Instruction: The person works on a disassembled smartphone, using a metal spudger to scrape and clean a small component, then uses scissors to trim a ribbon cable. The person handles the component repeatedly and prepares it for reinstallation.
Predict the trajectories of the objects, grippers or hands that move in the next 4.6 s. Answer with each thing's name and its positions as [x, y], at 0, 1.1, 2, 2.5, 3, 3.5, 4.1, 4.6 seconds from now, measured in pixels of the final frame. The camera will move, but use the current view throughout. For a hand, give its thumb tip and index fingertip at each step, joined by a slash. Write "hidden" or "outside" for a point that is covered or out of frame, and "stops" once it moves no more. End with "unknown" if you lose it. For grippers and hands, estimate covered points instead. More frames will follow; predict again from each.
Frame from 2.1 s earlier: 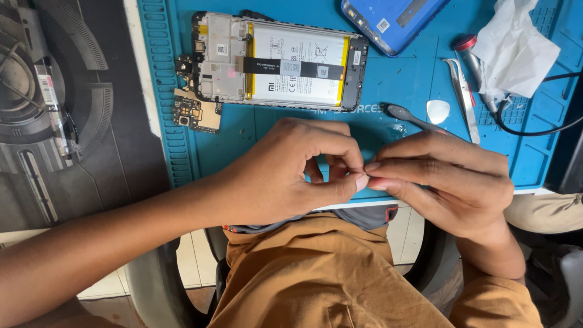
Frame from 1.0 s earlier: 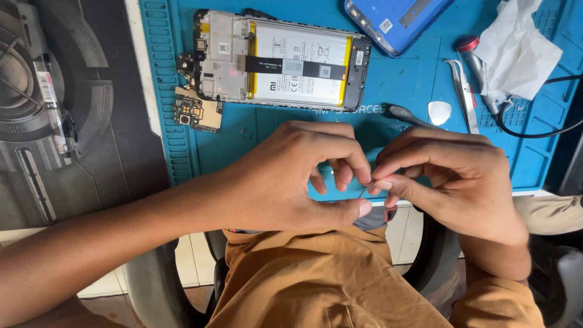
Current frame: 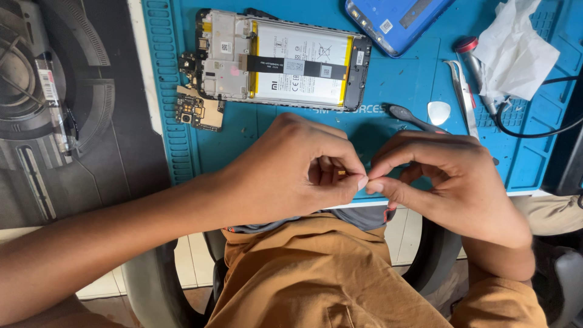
small ribbon flex cable: [352, 175] [360, 184] [358, 180] [354, 180] [349, 172] [351, 171] [350, 173] [357, 174]
left hand: [363, 186]/[358, 180] [357, 193]/[352, 190] [361, 189]/[362, 184] [358, 197]/[359, 187] [359, 193]/[359, 186] [362, 186]/[365, 178] [360, 189]/[362, 180] [362, 189]/[368, 180]
right hand: [376, 186]/[374, 172] [373, 196]/[368, 185] [378, 191]/[376, 185] [376, 189]/[376, 184] [380, 192]/[373, 180] [379, 181]/[378, 173] stops

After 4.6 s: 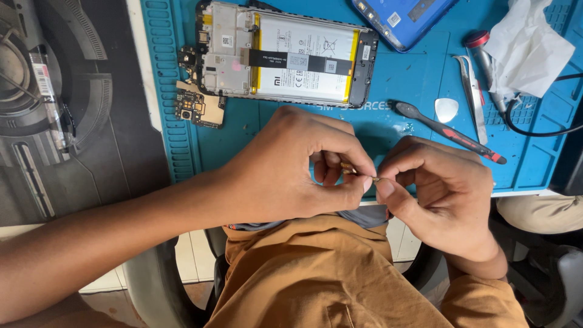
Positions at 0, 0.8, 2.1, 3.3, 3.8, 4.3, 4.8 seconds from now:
left hand: [364, 189]/[370, 180] [366, 188]/[367, 179] [364, 182]/[363, 175] [368, 184]/[367, 176] [373, 177]/[370, 170] [374, 179]/[374, 168] [373, 179]/[373, 174]

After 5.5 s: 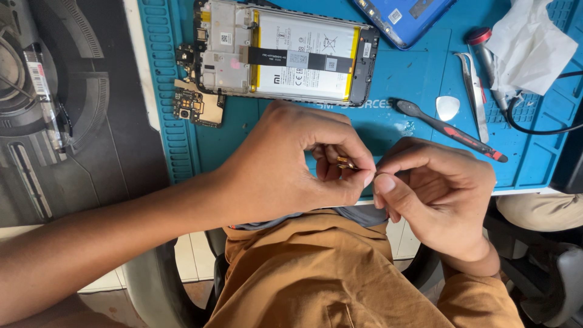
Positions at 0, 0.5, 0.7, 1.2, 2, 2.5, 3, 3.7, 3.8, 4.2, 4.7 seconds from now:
small ribbon flex cable: [353, 166] [362, 170] [361, 166] [382, 159] outside outside outside outside outside outside [493, 168]
left hand: [367, 183]/[367, 174] [365, 186]/[370, 171] [370, 182]/[365, 173] [377, 165]/[376, 160] outside outside outside outside outside [571, 197]/[560, 191] [483, 175]/[477, 166]
right hand: [383, 176]/[380, 174] [389, 174]/[385, 174] [389, 173]/[385, 173] outside/[569, 179] outside outside outside outside outside outside [511, 180]/[503, 171]

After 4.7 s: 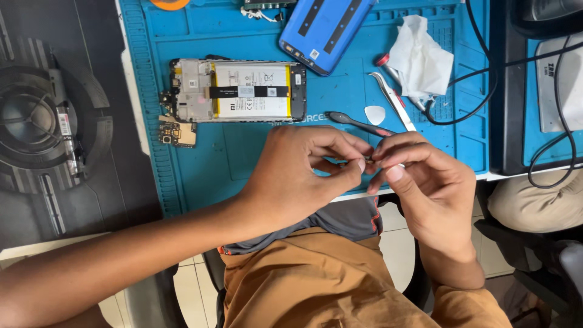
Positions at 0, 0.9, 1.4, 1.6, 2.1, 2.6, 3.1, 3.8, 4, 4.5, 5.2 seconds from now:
small ribbon flex cable: [368, 161] [331, 156] [329, 155] [329, 155] [329, 155] [329, 156] [332, 162] [331, 160] [331, 150] [330, 153] [331, 155]
left hand: [360, 168]/[359, 163] [343, 161]/[342, 160] [341, 160]/[341, 156] [340, 159]/[341, 155] [339, 159]/[340, 155] [339, 159]/[340, 155] [339, 165]/[337, 160] [337, 165]/[338, 160] [335, 156]/[337, 149] stops
right hand: [388, 167]/[382, 162] [366, 159]/[358, 157] [365, 155]/[358, 155] [365, 154]/[357, 154] [365, 153]/[356, 152] [364, 154]/[356, 153] [360, 158]/[354, 155] [365, 163]/[365, 148] [366, 163]/[367, 158] [359, 157]/[357, 151] [357, 156]/[358, 148]

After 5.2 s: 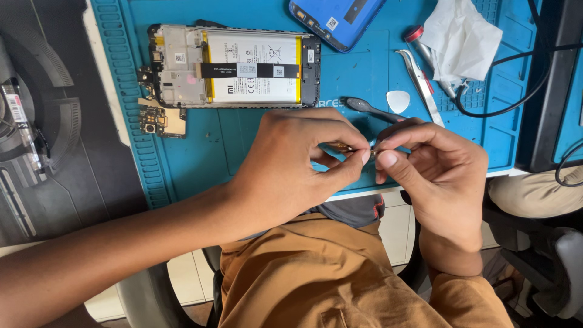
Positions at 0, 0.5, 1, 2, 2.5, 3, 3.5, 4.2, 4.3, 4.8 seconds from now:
small ribbon flex cable: [355, 150] [352, 151] [351, 150] [349, 150] [346, 151] stops
left hand: [367, 155]/[369, 147] [368, 156]/[370, 148] [367, 155]/[370, 147] [364, 155]/[369, 147] [360, 161]/[362, 149] [359, 166]/[358, 156] stops
right hand: [383, 153]/[385, 143] [381, 152]/[386, 141] [379, 152]/[383, 139] [379, 150]/[387, 143] [378, 154]/[383, 147] [379, 158]/[385, 149] [390, 151]/[418, 102] [380, 153]/[398, 129] [382, 154]/[400, 128] [379, 150]/[406, 126]

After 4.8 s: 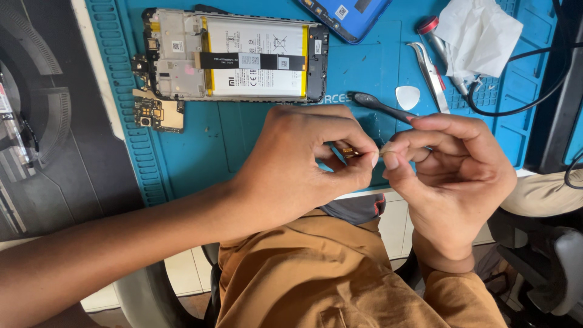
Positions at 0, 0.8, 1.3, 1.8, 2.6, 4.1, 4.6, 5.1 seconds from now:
small ribbon flex cable: [355, 153] [356, 153] [359, 151] [367, 154] [386, 158] [379, 146] [371, 156] [381, 163]
left hand: [370, 167]/[373, 157] [373, 166]/[372, 153] [373, 159]/[374, 152] [371, 162]/[370, 156] [379, 167]/[379, 157] [379, 157]/[384, 149] [380, 164]/[378, 152] [363, 166]/[355, 156]
right hand: [390, 149]/[420, 124] [407, 147]/[434, 127] [383, 153]/[397, 145] [390, 159]/[396, 149] [386, 161]/[399, 144] [391, 155]/[400, 146] [384, 163]/[393, 156] [404, 162]/[412, 135]

